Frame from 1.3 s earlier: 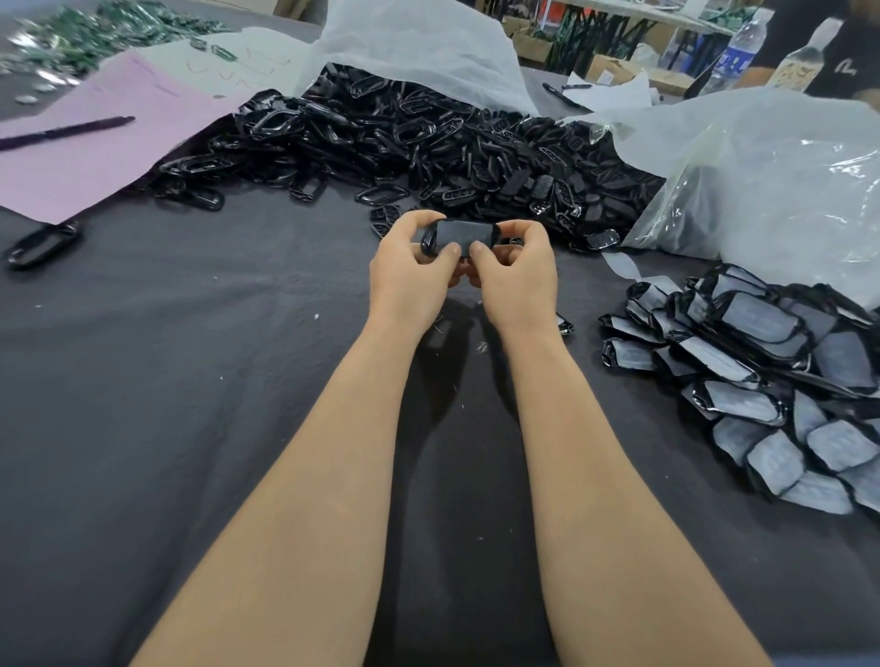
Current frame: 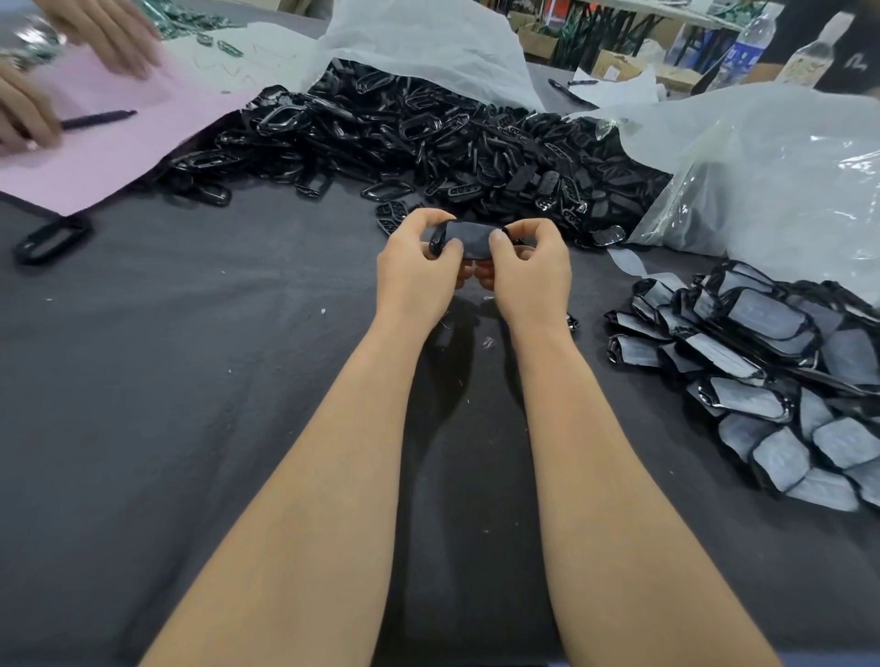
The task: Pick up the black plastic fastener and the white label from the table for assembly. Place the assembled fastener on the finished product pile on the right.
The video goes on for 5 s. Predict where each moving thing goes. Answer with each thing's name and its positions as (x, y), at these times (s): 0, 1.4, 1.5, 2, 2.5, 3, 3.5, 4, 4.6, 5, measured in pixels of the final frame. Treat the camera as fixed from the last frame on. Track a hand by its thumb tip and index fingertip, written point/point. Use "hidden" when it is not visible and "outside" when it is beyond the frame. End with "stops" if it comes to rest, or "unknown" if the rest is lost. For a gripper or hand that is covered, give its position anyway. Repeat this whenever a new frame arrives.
black plastic fastener with white label: (472, 239) (467, 244) (470, 242) (467, 239) (556, 228) (765, 305) (759, 324) stops
left hand: (453, 238)/(453, 215) (443, 229)/(447, 224) (459, 233)/(454, 220) (443, 242)/(450, 216) (542, 237)/(543, 207) (737, 288)/(728, 272) (522, 203)/(524, 194) (331, 194)/(335, 174) (346, 152)/(332, 148) (363, 162)/(374, 161)
right hand: (494, 231)/(499, 230) (487, 243)/(499, 233) (491, 244)/(503, 233) (488, 248)/(499, 231) (564, 238)/(591, 226) (810, 312)/(828, 311) (574, 237)/(565, 234) (388, 207)/(374, 186) (423, 158)/(416, 152) (446, 225)/(429, 195)

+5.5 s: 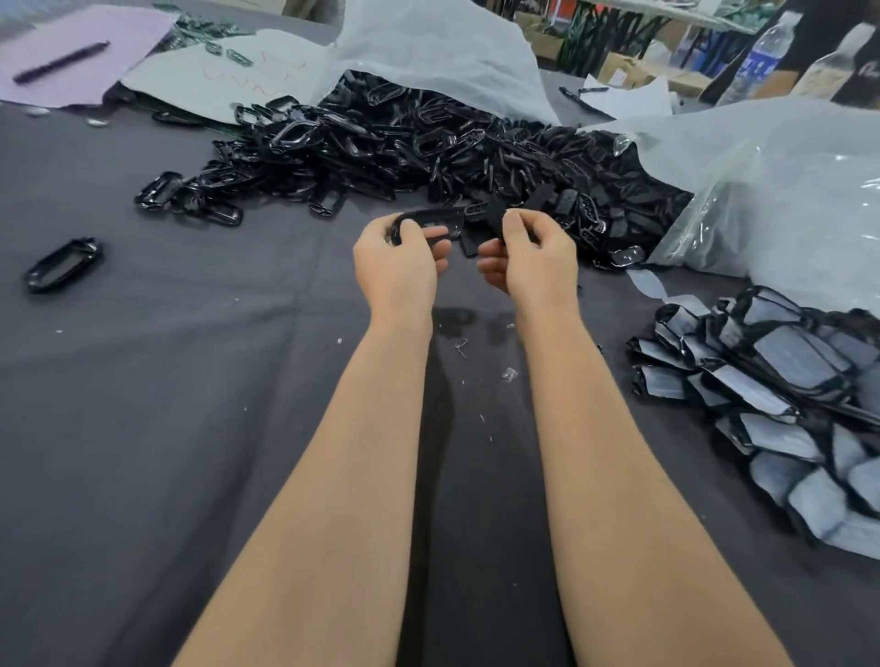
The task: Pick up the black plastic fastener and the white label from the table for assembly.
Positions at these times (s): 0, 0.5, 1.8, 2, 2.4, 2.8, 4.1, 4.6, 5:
black oval fastener frame: (426, 224) (473, 263) (498, 253) (500, 251) (499, 256) (497, 266) (497, 256) (486, 259) (485, 259)
black plastic insert: (498, 217) (513, 240) (503, 253) (504, 253) (504, 257) (501, 266) (503, 257) (494, 259) (490, 259)
translucent white label: (646, 283) (646, 283) (646, 283) (646, 283) (646, 283) (646, 283) (567, 235) (555, 235) (523, 247)
left hand: (402, 229)/(414, 217) (447, 260)/(461, 243) (483, 251)/(482, 244) (485, 257)/(481, 242) (479, 253)/(478, 244) (488, 261)/(483, 253) (482, 257)/(486, 249) (474, 259)/(478, 252) (466, 253)/(475, 246)
right hand: (512, 213)/(496, 220) (530, 247)/(522, 249) (520, 245)/(532, 249) (521, 245)/(531, 252) (521, 250)/(529, 247) (515, 259)/(529, 261) (557, 250)/(564, 243) (564, 244)/(562, 242) (539, 247)/(544, 236)

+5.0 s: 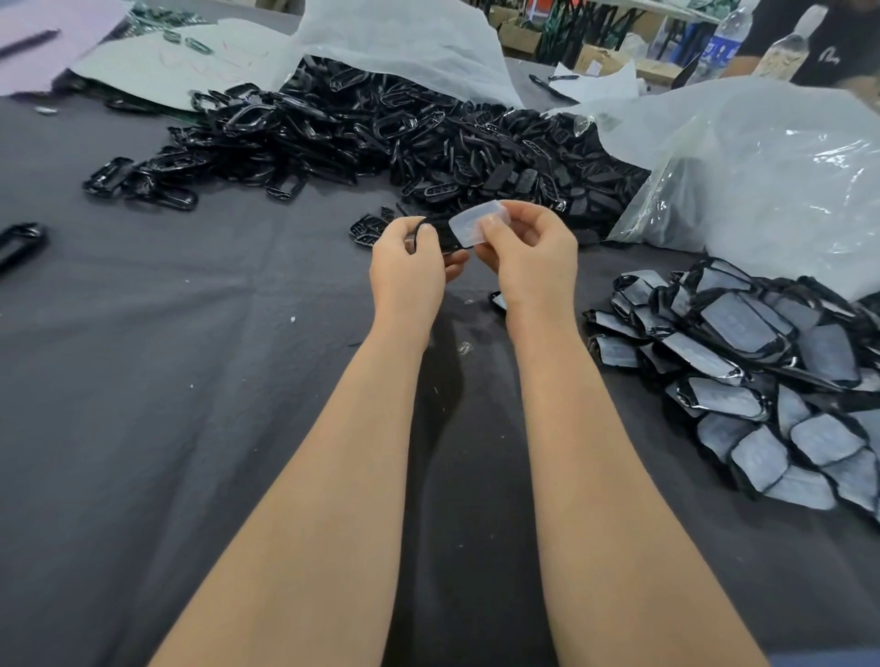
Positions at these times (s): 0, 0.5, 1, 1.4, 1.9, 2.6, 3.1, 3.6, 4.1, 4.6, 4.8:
black oval fastener frame: (440, 235) (448, 233) (460, 233) (463, 233) (470, 234) (462, 233) (470, 240) (473, 241) (467, 233) stops
translucent white label: (477, 223) (460, 228) (464, 232) (467, 232) (474, 234) (466, 232) (472, 240) (475, 241) (470, 232) stops
left hand: (420, 229)/(430, 222) (442, 229)/(442, 219) (441, 229)/(447, 221) (444, 228)/(446, 223) (456, 238)/(458, 223) (438, 235)/(447, 222) (448, 228)/(459, 231) (450, 227)/(460, 230) (453, 238)/(450, 220) (448, 247)/(455, 220) (448, 244)/(454, 215)
right hand: (490, 221)/(494, 209) (478, 212)/(477, 220) (480, 228)/(480, 228) (487, 229)/(487, 223) (490, 233)/(494, 227) (477, 242)/(488, 222) (472, 226)/(496, 224) (494, 225)/(496, 232) (478, 239)/(493, 221) (491, 241)/(498, 227) (486, 238)/(494, 222)

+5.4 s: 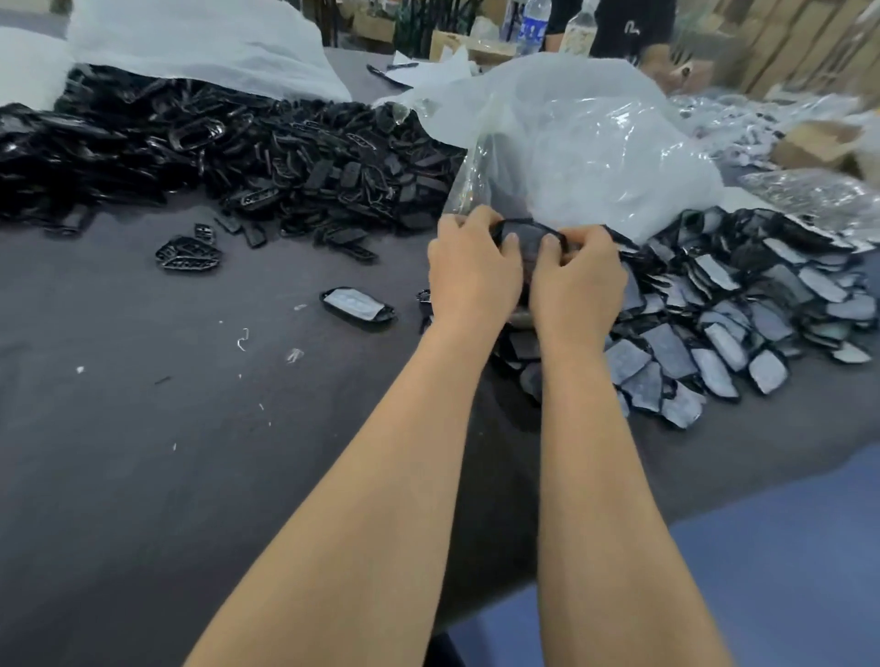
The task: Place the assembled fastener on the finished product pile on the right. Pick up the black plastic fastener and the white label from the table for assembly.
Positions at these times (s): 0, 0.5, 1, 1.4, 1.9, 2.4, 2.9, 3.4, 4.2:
black oval fastener frame: (528, 239) (539, 257) (530, 276) stops
translucent white label: (528, 241) (537, 257) (530, 276) stops
black oval fastener frame: hidden hidden hidden hidden hidden (176, 189) (215, 217) (160, 224) (241, 221)
left hand: (510, 230)/(497, 216) (514, 248)/(510, 235) (343, 208)/(350, 194) (77, 225)/(86, 201) (106, 195)/(102, 183) (99, 168)/(122, 168) (188, 236)/(176, 220) (142, 240)/(136, 228) (219, 219)/(219, 206)
right hand: (559, 231)/(564, 231) (567, 256)/(574, 252) (390, 210)/(387, 203) (172, 222)/(163, 217) (132, 207)/(140, 195) (209, 188)/(196, 170) (308, 232)/(284, 208) (241, 253)/(250, 239) (279, 219)/(259, 212)

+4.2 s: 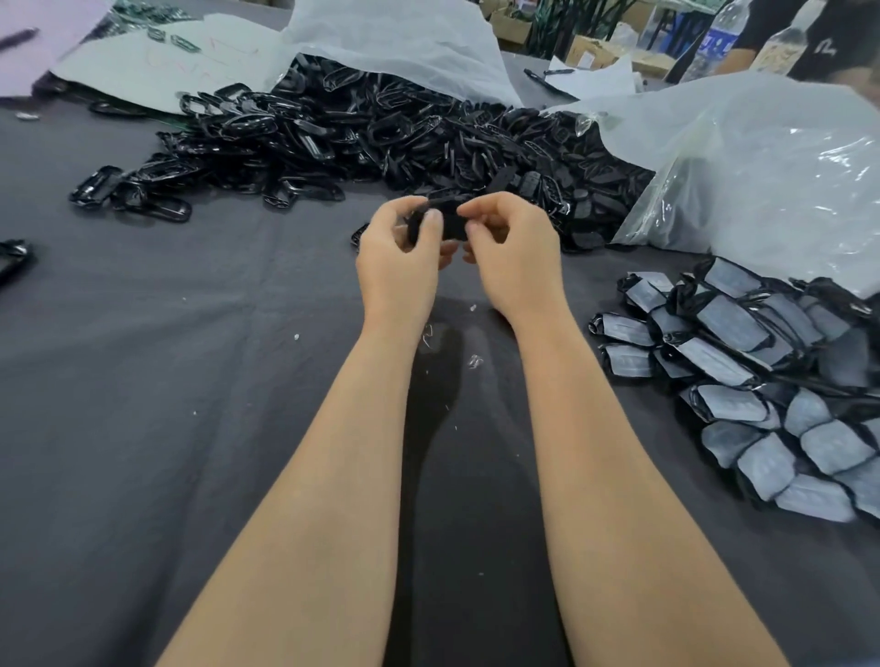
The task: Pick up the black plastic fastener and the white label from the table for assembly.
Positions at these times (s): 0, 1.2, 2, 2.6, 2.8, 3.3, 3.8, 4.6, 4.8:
black oval fastener frame: (441, 221) (578, 223) (549, 194) (482, 221) (447, 245) (463, 253) stops
black plastic insert: (451, 220) (575, 224) (548, 195) (484, 221) (451, 243) hidden hidden hidden hidden
translucent white label: hidden hidden hidden (542, 226) (524, 237) (469, 252) (468, 255) stops
left hand: (425, 217)/(426, 204) (552, 228)/(558, 207) (534, 206)/(531, 188) (463, 232)/(460, 210) (431, 250)/(434, 228) (421, 255)/(448, 234) (452, 252)/(455, 233) (451, 251)/(456, 237) (441, 250)/(447, 240)
right hand: (476, 224)/(458, 214) (606, 227)/(626, 240) (603, 270)/(616, 264) (546, 233)/(555, 219) (539, 241)/(546, 231) (490, 242)/(491, 244) (484, 245)/(499, 234) (486, 248)/(496, 242) (478, 258)/(484, 239)

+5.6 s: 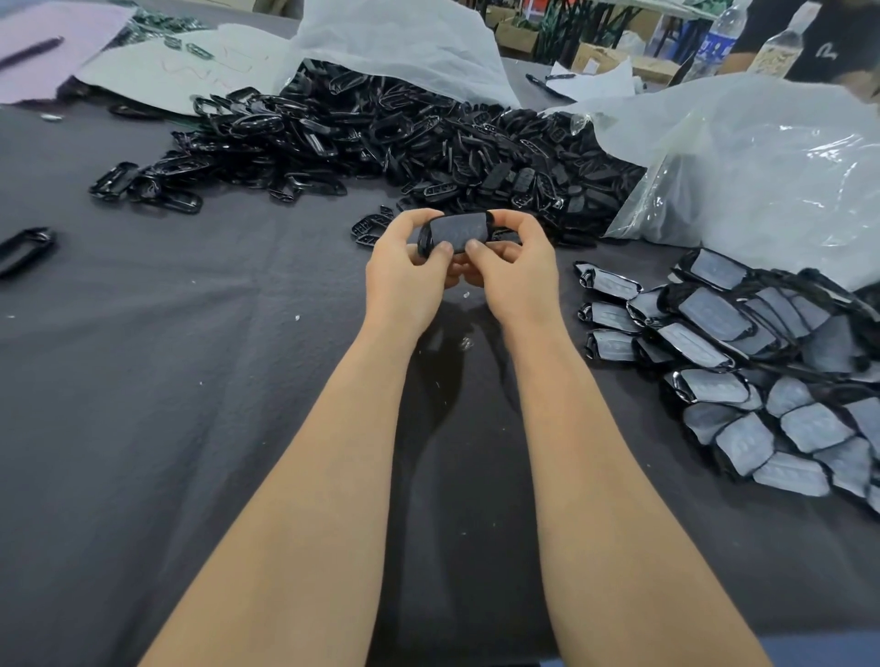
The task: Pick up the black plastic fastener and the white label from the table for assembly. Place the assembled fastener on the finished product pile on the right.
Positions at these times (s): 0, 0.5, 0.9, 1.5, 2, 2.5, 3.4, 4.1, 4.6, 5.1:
black oval fastener frame: (455, 232) (461, 250) (451, 252) (643, 240) (723, 296) (712, 302) (712, 302) (712, 302) (712, 302) hidden
translucent white label: (458, 231) (464, 250) (455, 252) (643, 240) (724, 296) (714, 301) (714, 301) (714, 301) (714, 301) hidden
black oval fastener frame: hidden hidden hidden hidden hidden hidden (333, 176) (578, 206) (586, 220) (606, 214)
left hand: (441, 244)/(443, 215) (454, 244)/(455, 235) (434, 245)/(441, 235) (624, 233)/(609, 214) (712, 273)/(688, 263) (373, 177)/(380, 163) (303, 157)/(295, 153) (572, 197)/(574, 190) (582, 209)/(592, 205) (599, 215)/(604, 203)
right hand: (473, 246)/(482, 221) (476, 233)/(482, 235) (476, 238)/(472, 235) (662, 232)/(668, 231) (768, 294)/(804, 269) (438, 196)/(428, 191) (361, 166)/(359, 163) (629, 234)/(647, 250) unknown

